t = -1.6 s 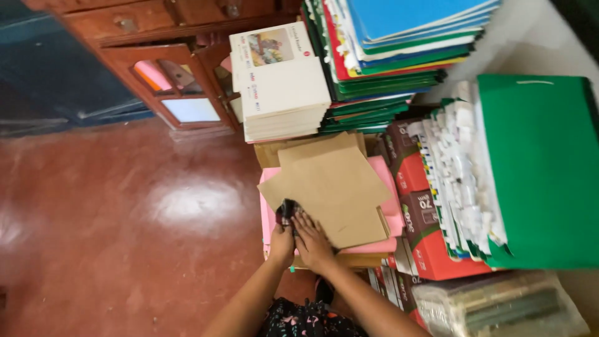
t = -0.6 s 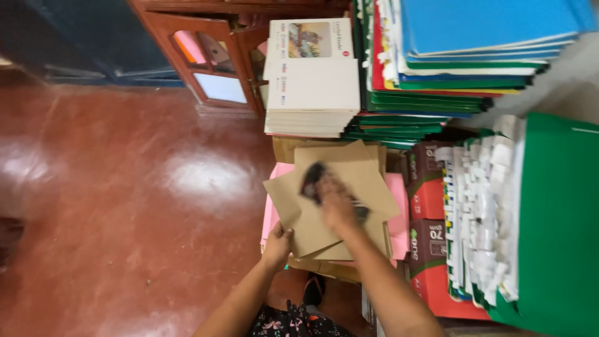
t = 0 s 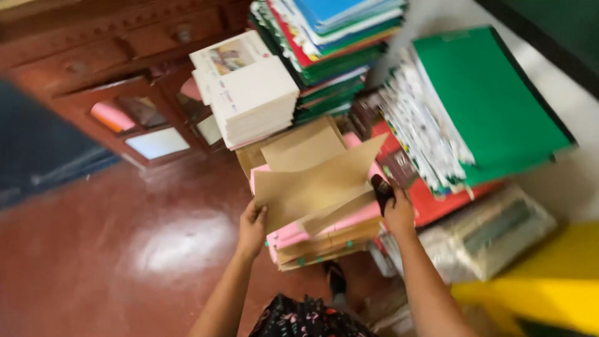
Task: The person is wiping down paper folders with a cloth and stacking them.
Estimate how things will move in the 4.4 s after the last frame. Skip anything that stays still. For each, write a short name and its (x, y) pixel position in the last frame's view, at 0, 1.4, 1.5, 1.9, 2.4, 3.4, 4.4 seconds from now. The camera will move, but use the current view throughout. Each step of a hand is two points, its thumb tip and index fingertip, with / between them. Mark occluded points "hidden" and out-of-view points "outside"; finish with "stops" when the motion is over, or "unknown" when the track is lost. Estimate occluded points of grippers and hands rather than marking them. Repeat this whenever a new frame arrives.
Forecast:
dark plaid cloth: (382, 192) outside outside outside outside outside (340, 199)
brown paper folder: (316, 187) outside outside outside outside outside hidden
left hand: (265, 208)/(268, 199) outside outside outside outside (378, 303)/(386, 290) (296, 231)/(291, 211)
right hand: (392, 200)/(392, 181) outside outside outside outside outside (327, 215)/(332, 191)

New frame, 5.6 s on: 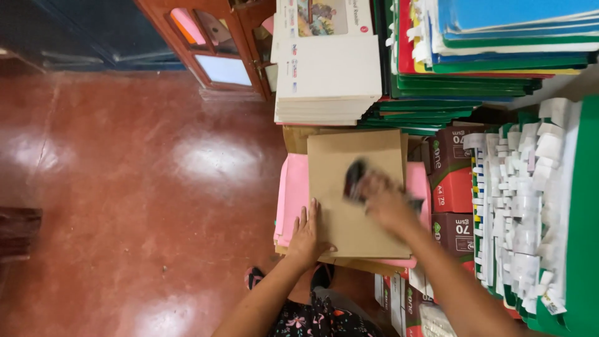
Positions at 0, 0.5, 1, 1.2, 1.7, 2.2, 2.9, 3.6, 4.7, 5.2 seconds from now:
dark plaid cloth: (370, 187) (336, 223) (428, 257) (429, 263) (428, 265) (407, 202) (358, 192) (349, 188) (402, 318) outside
brown paper folder: (357, 194) (357, 194) (357, 194) (352, 202) (359, 213) (349, 193) (359, 216) (361, 208) (352, 291) outside
left hand: (335, 252)/(312, 201) (320, 247)/(298, 203) (364, 271)/(373, 234) (364, 263)/(372, 239) (367, 246)/(361, 238) (311, 211)/(301, 196) (311, 220)/(300, 206) (306, 221)/(302, 211) (290, 256)/(316, 256) outside
right hand: (361, 207)/(357, 191) (319, 242)/(308, 223) (437, 259)/(431, 252) (442, 265)/(435, 259) (441, 260)/(432, 254) (402, 223)/(416, 205) (357, 221)/(356, 214) (341, 200)/(341, 178) (428, 318)/(457, 310) outside

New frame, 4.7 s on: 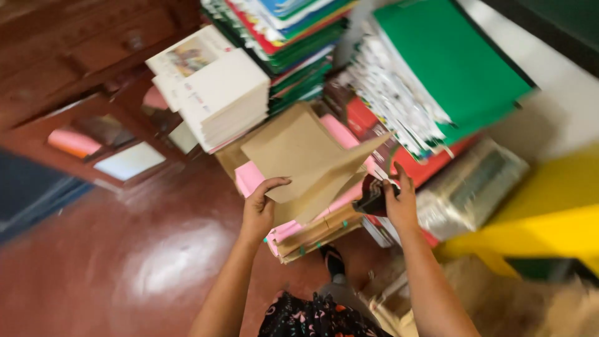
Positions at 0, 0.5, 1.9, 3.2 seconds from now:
dark plaid cloth: (374, 197) (453, 308) outside (366, 233)
brown paper folder: (323, 183) (415, 272) outside outside
left hand: (272, 201)/(287, 181) (366, 236)/(384, 239) outside (316, 241)/(314, 221)
right hand: (386, 182)/(396, 164) (477, 302)/(487, 297) outside (380, 229)/(378, 218)

